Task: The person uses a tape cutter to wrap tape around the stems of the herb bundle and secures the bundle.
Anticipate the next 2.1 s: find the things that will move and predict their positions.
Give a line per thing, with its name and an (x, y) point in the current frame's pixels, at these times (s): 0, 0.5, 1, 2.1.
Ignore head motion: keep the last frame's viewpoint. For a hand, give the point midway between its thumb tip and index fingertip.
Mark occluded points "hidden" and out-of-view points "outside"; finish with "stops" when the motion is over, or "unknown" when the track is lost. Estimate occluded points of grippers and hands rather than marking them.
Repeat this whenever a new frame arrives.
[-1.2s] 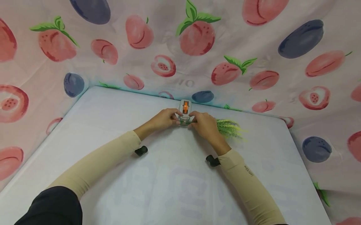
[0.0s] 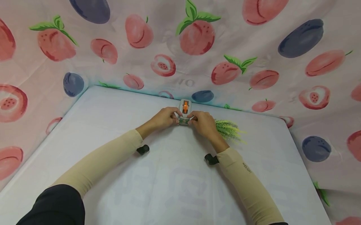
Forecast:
right hand: (189, 120) (188, 120) (188, 120) (191, 127)

